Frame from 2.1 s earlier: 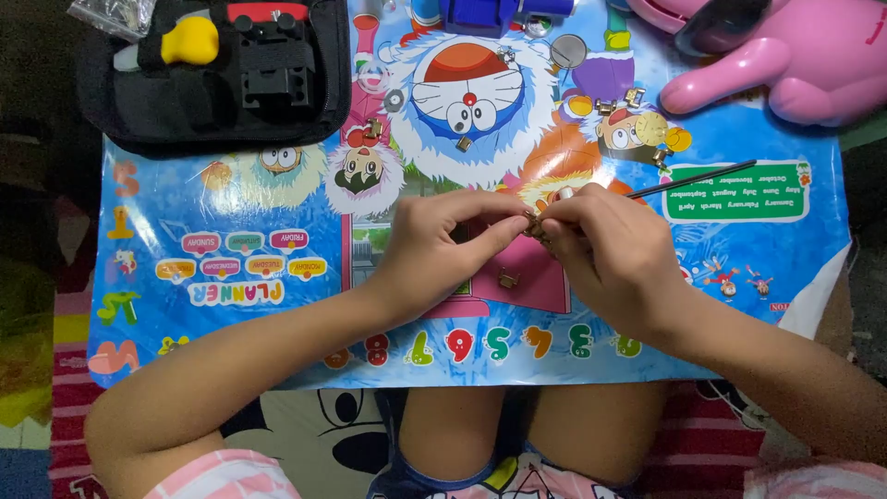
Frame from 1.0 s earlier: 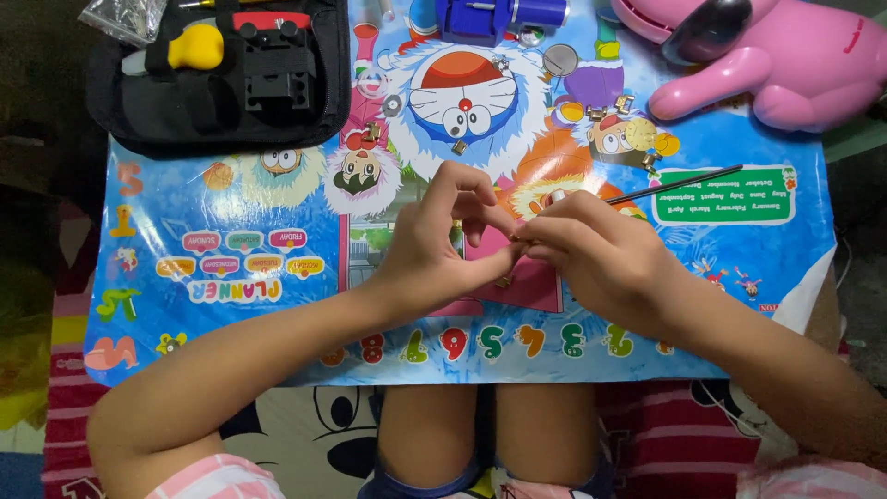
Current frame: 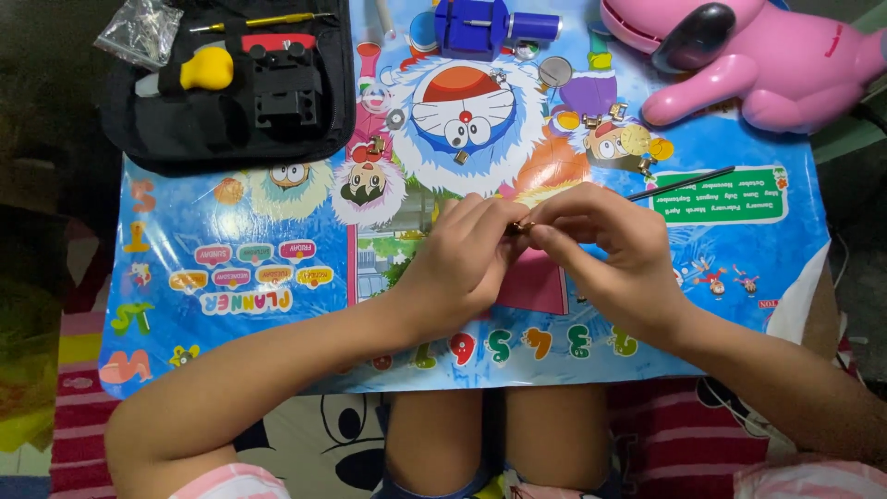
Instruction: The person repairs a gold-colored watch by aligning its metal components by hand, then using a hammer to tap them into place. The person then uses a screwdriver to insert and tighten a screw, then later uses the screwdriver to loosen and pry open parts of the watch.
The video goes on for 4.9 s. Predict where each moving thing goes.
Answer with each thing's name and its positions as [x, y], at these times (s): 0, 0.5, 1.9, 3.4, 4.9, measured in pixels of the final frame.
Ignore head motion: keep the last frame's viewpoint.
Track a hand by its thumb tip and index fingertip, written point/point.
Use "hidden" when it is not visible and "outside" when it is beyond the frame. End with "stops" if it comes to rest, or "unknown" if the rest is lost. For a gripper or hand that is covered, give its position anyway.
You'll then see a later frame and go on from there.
gold metal wristwatch: [518, 229] [522, 224] [513, 220] [449, 142] hidden
left hand: [512, 232]/[534, 218] [518, 237]/[531, 226] [514, 236]/[519, 221] [449, 160]/[459, 150] [501, 241]/[496, 238]
right hand: [536, 233]/[532, 223] [537, 232]/[538, 219] [532, 228]/[526, 220] [520, 164]/[504, 150] [533, 227]/[548, 229]

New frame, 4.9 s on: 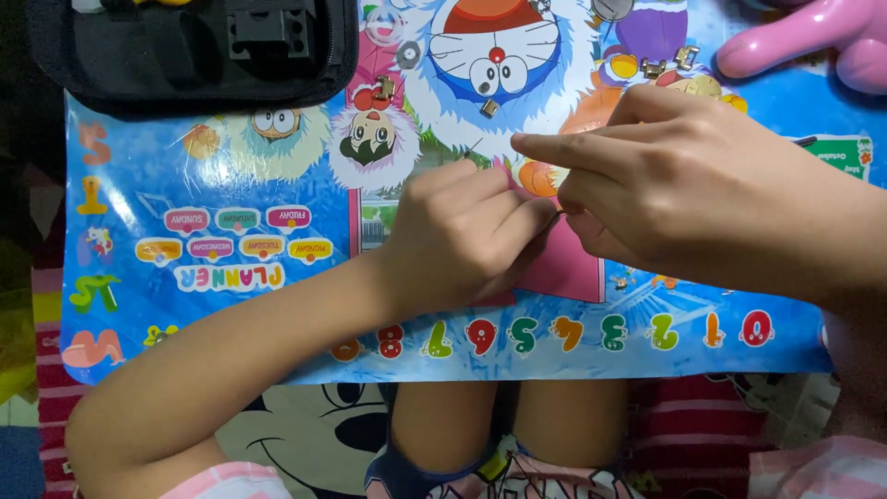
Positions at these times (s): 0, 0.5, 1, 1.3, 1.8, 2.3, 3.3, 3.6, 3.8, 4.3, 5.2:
gold metal wristwatch: hidden hidden hidden hidden [497, 198] [502, 201] [507, 206] [508, 215] [507, 216] [500, 200] [495, 203]
right hand: [589, 192]/[607, 197] [591, 211]/[582, 198] [584, 200]/[581, 201] [568, 209]/[579, 204] [559, 167]/[539, 163] [559, 184]/[539, 162] [569, 195]/[550, 176] [563, 196]/[555, 182] [569, 200]/[555, 189] [561, 182]/[549, 170] [581, 198]/[564, 187]

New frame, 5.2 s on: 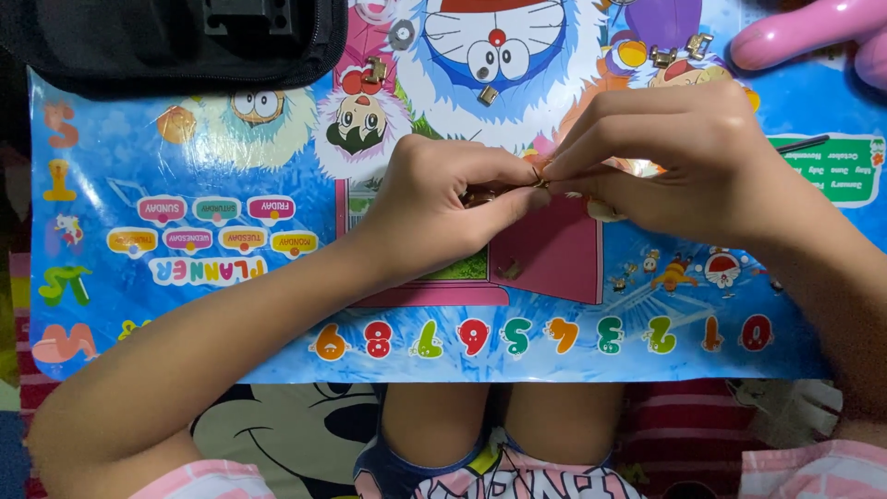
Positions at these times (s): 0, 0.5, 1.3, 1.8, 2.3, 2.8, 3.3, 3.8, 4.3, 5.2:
gold metal wristwatch: [488, 194] [489, 192] [491, 207] [484, 197] [488, 198] [506, 199] [502, 185] [578, 206] [570, 202] [530, 207]
small hammer with thin metal handle: [796, 147] [796, 147] [796, 147] [796, 147] [796, 147] [796, 147] [796, 147] [712, 159] [679, 204] [647, 228]
left hand: [537, 197]/[542, 183] [536, 194]/[546, 178] [537, 209]/[548, 200] [535, 205]/[547, 191] [540, 208]/[557, 191] [536, 209]/[544, 190] [538, 192]/[551, 174] [567, 203]/[566, 194] [566, 194]/[565, 192] [561, 203]/[549, 215]
right hand: [577, 190]/[560, 178] [583, 191]/[562, 184] [594, 180]/[544, 191] [567, 188]/[558, 183] [568, 186]/[558, 175] [574, 184]/[562, 180] [560, 174]/[563, 168] [712, 177]/[726, 126] [712, 218]/[714, 169] [678, 253]/[675, 217]

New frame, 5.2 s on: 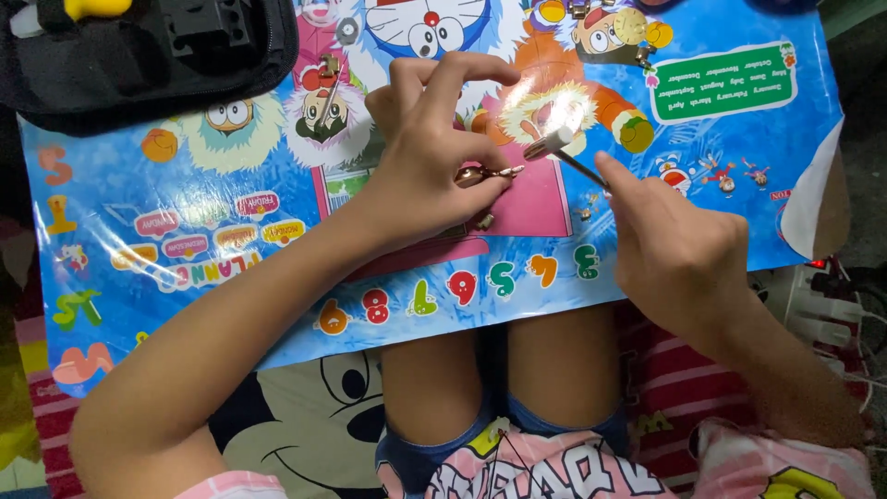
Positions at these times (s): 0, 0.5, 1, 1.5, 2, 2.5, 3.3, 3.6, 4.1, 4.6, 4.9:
gold metal wristwatch: [481, 175] [480, 177] [479, 181] [480, 187] [505, 168] [496, 164] [510, 152] [506, 145] [522, 141] [547, 117] [565, 131]
small hammer with thin metal handle: [582, 168] [561, 186] [573, 181] [641, 117] [671, 142] stops
left hand: [508, 166]/[498, 178] [508, 163]/[493, 179] [510, 172]/[496, 185] [518, 193]/[487, 197] [518, 186]/[511, 186] [497, 187]/[503, 172] [525, 174]/[510, 144] [523, 166]/[503, 148] [484, 146]/[520, 121] [477, 123]/[506, 105] [458, 127]/[500, 111]
right hand: [621, 191]/[608, 156] [606, 209]/[579, 170] [612, 206]/[585, 163] [683, 149]/[667, 97] [534, 186]/[514, 152] [539, 172]/[538, 163] [571, 152]/[571, 155] [564, 160]/[567, 161] [610, 125]/[604, 153] [628, 106]/[623, 132] [621, 116]/[613, 140]

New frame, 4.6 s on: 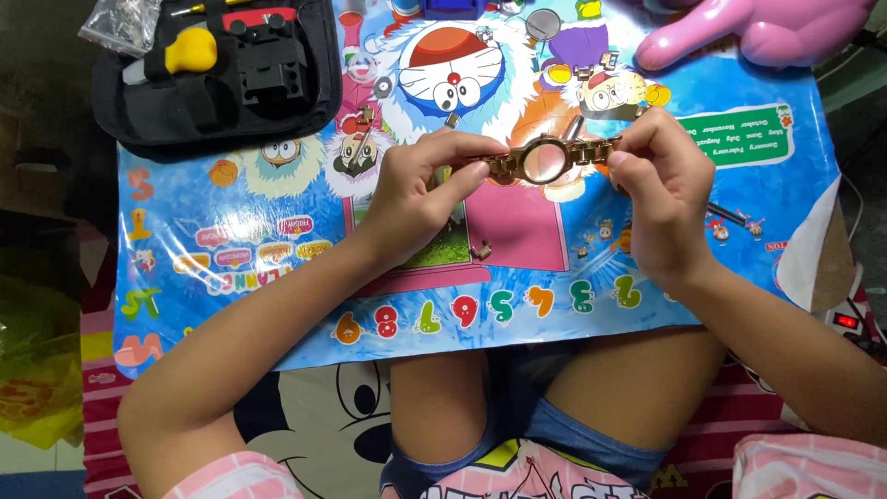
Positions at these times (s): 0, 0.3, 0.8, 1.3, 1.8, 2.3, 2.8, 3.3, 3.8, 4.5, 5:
gold metal wristwatch: [545, 162] [565, 175] [539, 203] [516, 214] [478, 221] [530, 227] [501, 236] [508, 243] [497, 189] [494, 210] [526, 229]
thin silver screwdriver: [360, 146] [360, 146] [360, 146] [360, 146] [360, 146] [360, 146] [360, 146] hidden hidden [582, 178] [573, 202]
left hand: [484, 166]/[507, 152] [468, 169]/[501, 157] [526, 239]/[546, 187] [509, 219]/[531, 175] [507, 226]/[525, 220] [528, 237]/[537, 212] [501, 252]/[508, 247] [498, 254]/[511, 250] [501, 199]/[514, 190] [504, 211]/[503, 207] [512, 238]/[511, 229]
right hand: [618, 155]/[615, 176] [613, 163]/[608, 183] [565, 184]/[552, 191] [565, 196]/[562, 210] [548, 207]/[548, 215] [570, 175]/[567, 184] [436, 159]/[408, 131] [341, 146]/[344, 152] [532, 119]/[573, 56] [580, 184]/[607, 157] [559, 208]/[585, 179]

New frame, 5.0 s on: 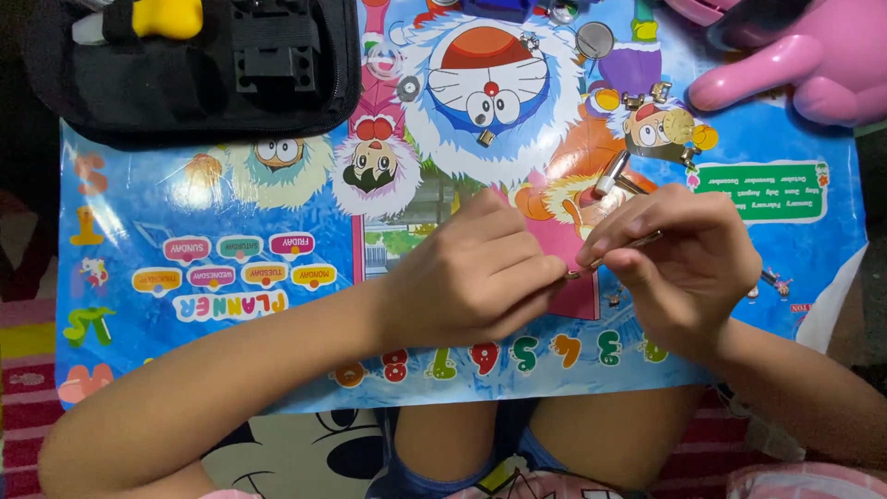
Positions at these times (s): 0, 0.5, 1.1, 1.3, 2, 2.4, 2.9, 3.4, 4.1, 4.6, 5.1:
gold metal wristwatch: [570, 274] [517, 251] [545, 283] [545, 282] [527, 278] [528, 280] [525, 278] [531, 259] [536, 251] [533, 269] [530, 239]
thin silver screwdriver: [624, 248] [618, 258] [618, 271] [614, 261] [601, 260] [602, 260] [597, 264] [562, 257] [553, 253] [562, 255] [561, 245]
left hand: [549, 281]/[553, 274] [535, 235]/[531, 212] [550, 248]/[550, 241] [546, 236]/[549, 235] [537, 226]/[545, 240] [537, 226]/[547, 241] [536, 227]/[550, 240] [542, 243]/[555, 242] [529, 246]/[593, 219] [546, 265]/[548, 238] [541, 256]/[551, 234]
right hand: [607, 252]/[645, 227] [623, 267]/[671, 231] [621, 284]/[665, 269] [609, 266]/[668, 255] [594, 273]/[653, 267] [593, 270]/[654, 265] [580, 281]/[639, 280] [563, 252]/[582, 246] [559, 234]/[577, 250] [566, 233]/[587, 247] [567, 230]/[583, 225]

